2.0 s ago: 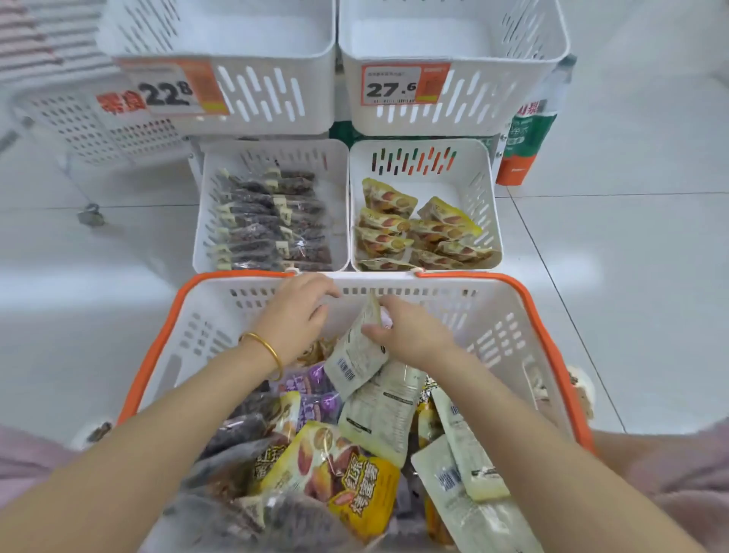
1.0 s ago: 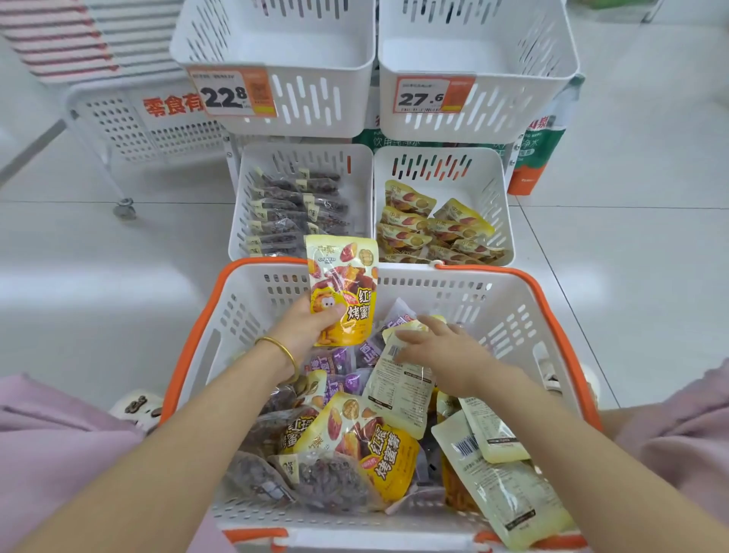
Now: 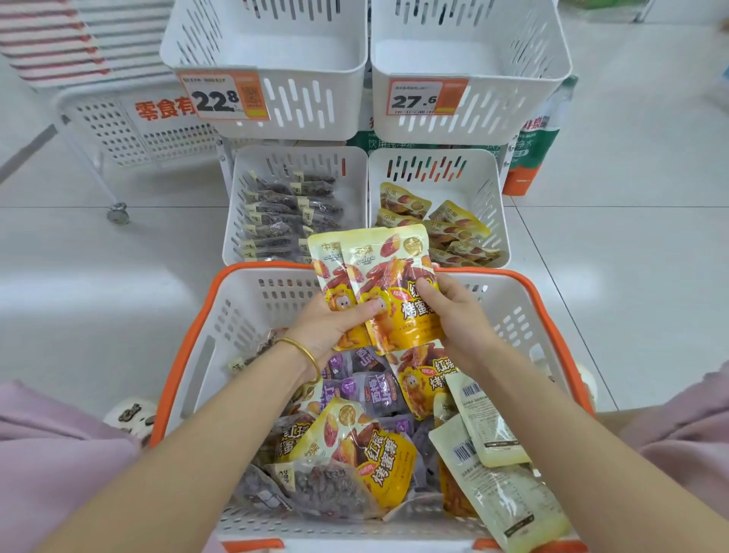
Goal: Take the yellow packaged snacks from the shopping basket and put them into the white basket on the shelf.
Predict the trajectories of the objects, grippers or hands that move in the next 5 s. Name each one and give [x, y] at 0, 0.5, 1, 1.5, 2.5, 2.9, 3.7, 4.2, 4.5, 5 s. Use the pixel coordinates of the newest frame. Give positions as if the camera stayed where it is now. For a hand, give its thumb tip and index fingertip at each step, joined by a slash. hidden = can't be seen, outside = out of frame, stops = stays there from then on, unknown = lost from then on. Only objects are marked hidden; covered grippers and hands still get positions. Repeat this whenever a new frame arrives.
yellow snack pouch: [338, 285] [380, 267] [468, 152] [442, 197] [439, 191] [439, 191] [439, 191] [439, 191] [439, 191] hidden
yellow snack pouch: [393, 285] [419, 301] [488, 168] [454, 196] [454, 201] hidden hidden hidden hidden hidden
yellow snack pouch: [424, 376] [424, 376] [424, 376] [424, 376] [424, 376] [424, 376] [424, 361] [423, 336] [415, 332] [455, 190]
yellow snack pouch: [485, 420] [485, 420] [485, 420] [485, 420] [485, 420] [485, 420] [491, 377] [501, 356] [463, 347] [492, 224]
left hand: [384, 307]/[367, 294] [399, 315]/[390, 277] [419, 208]/[410, 172] [417, 215]/[418, 178] [419, 221]/[420, 183] [389, 310]/[396, 278] [397, 350]/[379, 324] [401, 309]/[408, 311] [418, 296]/[416, 291] [404, 204]/[413, 188]
right hand: [415, 281]/[403, 276] [414, 284]/[404, 252] [492, 166]/[481, 159] [466, 199]/[446, 192] [491, 211]/[478, 181] [464, 321]/[450, 322] [496, 370]/[498, 375] [511, 321]/[533, 337] [468, 319]/[471, 324] [498, 184]/[496, 188]

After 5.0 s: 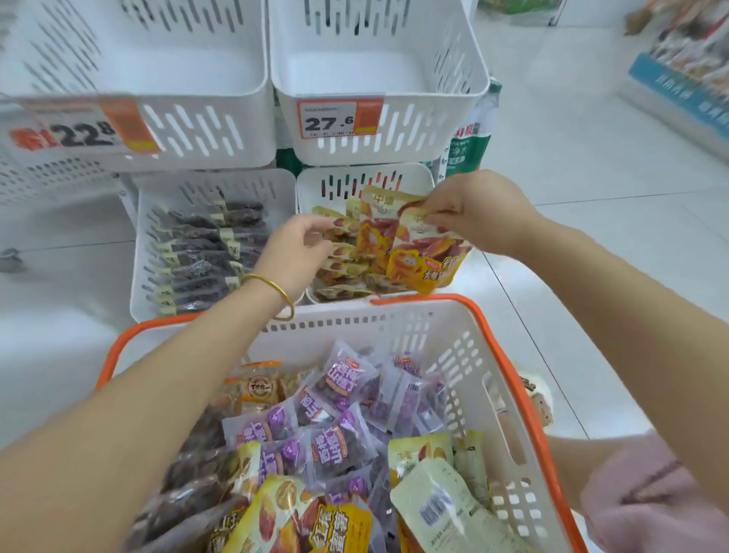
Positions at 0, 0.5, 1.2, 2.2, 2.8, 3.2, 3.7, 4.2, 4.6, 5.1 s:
yellow snack pouch: [380, 222] [401, 164] [364, 200] [382, 229] hidden hidden hidden hidden hidden hidden
yellow snack pouch: [427, 251] [427, 184] [380, 205] [408, 234] hidden hidden hidden hidden hidden hidden
yellow snack pouch: [453, 513] [453, 513] [453, 513] [453, 513] [485, 469] [482, 449] [448, 439] [398, 415] [386, 438] [372, 467]
yellow snack pouch: [412, 468] [412, 468] [412, 468] [412, 468] [412, 468] [413, 463] [359, 376] [350, 401] [361, 361] [359, 389]
left hand: [330, 239]/[338, 220] [357, 222]/[364, 188] [337, 232]/[356, 200] [327, 412]/[341, 398] [361, 450]/[388, 441] [386, 443]/[401, 426] [338, 375]/[339, 360] [362, 380]/[343, 356] [353, 353]/[350, 354] [347, 383]/[345, 379]
right hand: [427, 211]/[426, 214] [444, 154]/[436, 173] [402, 212]/[391, 210] [428, 458]/[417, 455] [455, 430]/[464, 430] [505, 439]/[481, 405] [427, 401]/[434, 397] [369, 384]/[381, 375] [377, 361]/[388, 330] [376, 459]/[367, 342]

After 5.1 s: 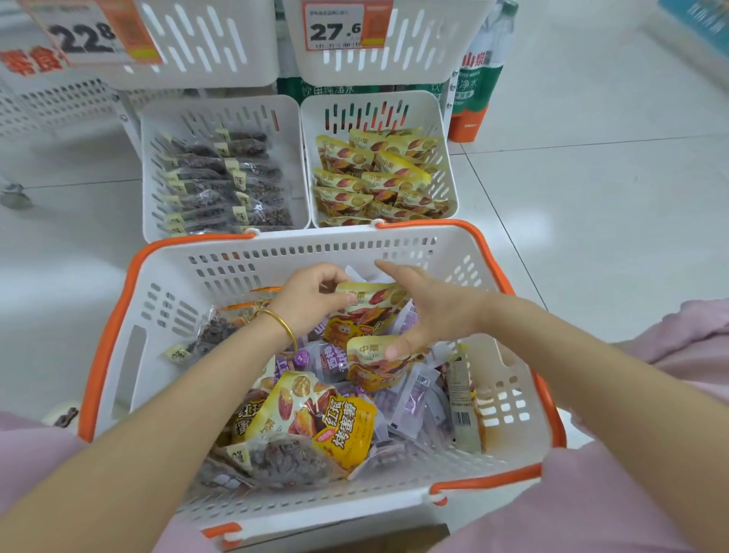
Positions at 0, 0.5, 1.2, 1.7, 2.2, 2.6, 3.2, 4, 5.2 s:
yellow snack pouch: [377, 363] [384, 352] [397, 109] [365, 116] [339, 132] [343, 128] hidden hidden hidden
yellow snack pouch: [364, 310] [345, 342] [409, 87] [374, 127] [351, 139] [363, 129] hidden hidden hidden
yellow snack pouch: [313, 418] [313, 418] [313, 418] [313, 418] [313, 418] [313, 418] [318, 414] [382, 381] [346, 318]
yellow snack pouch: [251, 407] [251, 407] [251, 407] [251, 407] [251, 407] [251, 407] [251, 407] [281, 381] [317, 359]
left hand: [354, 296]/[352, 292] [341, 326]/[355, 315] [362, 153]/[364, 121] [369, 159]/[366, 138] [333, 181]/[340, 171] [284, 236]/[298, 226] [266, 350]/[278, 334] [290, 345]/[288, 336] [311, 312]/[299, 289]
right hand: [381, 354]/[373, 259] [386, 342]/[393, 325] [437, 109]/[426, 100] [400, 114]/[387, 107] [365, 133]/[354, 107] [387, 205]/[360, 176] [309, 417]/[322, 398] [360, 345]/[368, 350] [327, 329]/[329, 311]

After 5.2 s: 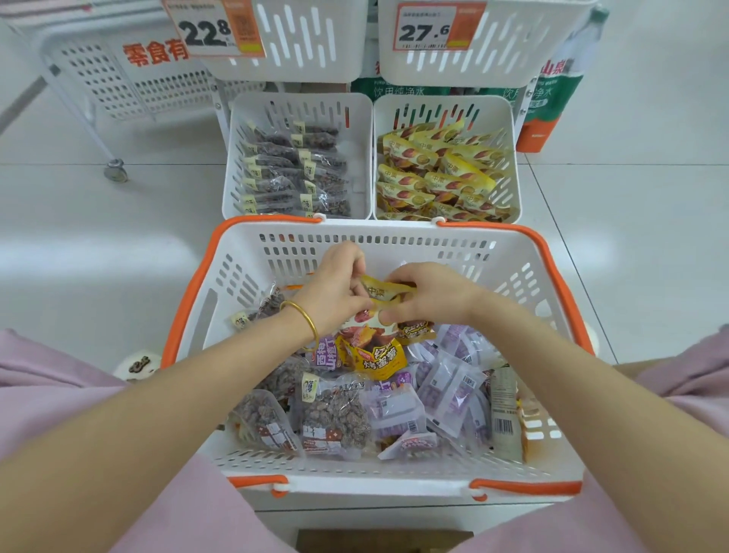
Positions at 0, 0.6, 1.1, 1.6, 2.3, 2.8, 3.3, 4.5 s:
yellow snack pouch: [399, 308] [491, 184] [500, 109] [503, 105] [495, 115] [489, 127] [490, 127] [476, 120]
yellow snack pouch: [370, 340] [443, 216] [488, 97] [477, 108] [474, 106] [471, 143] [460, 108] [452, 111]
left hand: [368, 296]/[361, 272] [373, 191]/[379, 174] [443, 144]/[442, 112] [449, 152]/[438, 151] [454, 142]/[440, 147] [450, 156]/[445, 131] [441, 123]/[429, 108] [427, 116]/[428, 111]
right hand: [382, 313]/[385, 297] [463, 184]/[476, 172] [525, 93]/[528, 88] [522, 103]/[522, 97] [500, 126]/[503, 110] [503, 134]/[493, 123] [506, 143]/[492, 114] [469, 131]/[484, 96]

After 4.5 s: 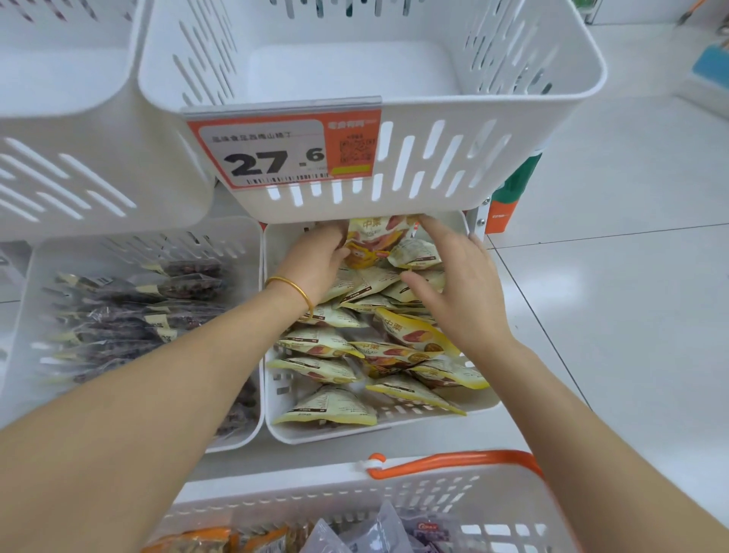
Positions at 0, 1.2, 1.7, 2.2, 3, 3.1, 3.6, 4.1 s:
yellow snack pouch: [415, 252] [425, 264] [425, 264] [425, 264] [425, 264] [425, 264] hidden hidden
yellow snack pouch: [376, 239] [377, 255] [377, 255] [377, 255] [377, 255] [377, 255] hidden hidden
yellow snack pouch: outside outside outside outside outside outside [317, 264] [310, 252]
left hand: [344, 242]/[346, 231] [348, 260]/[341, 226] outside outside outside outside [287, 329]/[322, 298] [283, 317]/[314, 277]
right hand: [405, 269]/[420, 216] [483, 285]/[458, 243] outside outside outside outside [350, 286]/[350, 250] [351, 261]/[336, 249]

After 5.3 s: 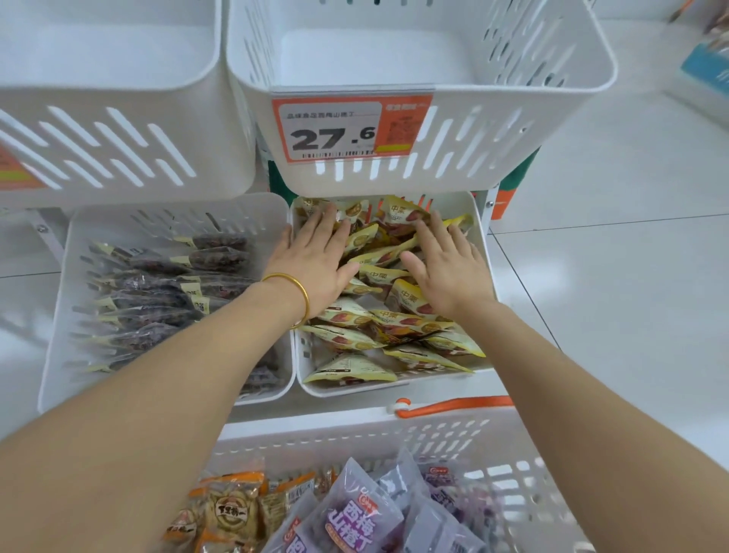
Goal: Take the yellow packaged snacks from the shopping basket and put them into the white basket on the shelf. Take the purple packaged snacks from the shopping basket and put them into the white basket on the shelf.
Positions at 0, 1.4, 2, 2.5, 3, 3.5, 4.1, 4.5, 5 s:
bunch of purple snack packets: hidden outside outside [167, 484] [185, 343] [268, 245] outside [309, 89] [321, 107]
left hand: [355, 258]/[346, 212] outside outside outside/[138, 466] [125, 364]/[136, 290] [247, 306]/[245, 165] [194, 178]/[143, 7] [197, 224]/[191, 97] [199, 258]/[209, 146]
right hand: [404, 250]/[419, 216] outside outside outside/[195, 543] [132, 387]/[201, 278] [250, 249]/[275, 164] outside [323, 107]/[311, 64] [331, 32]/[313, 49]

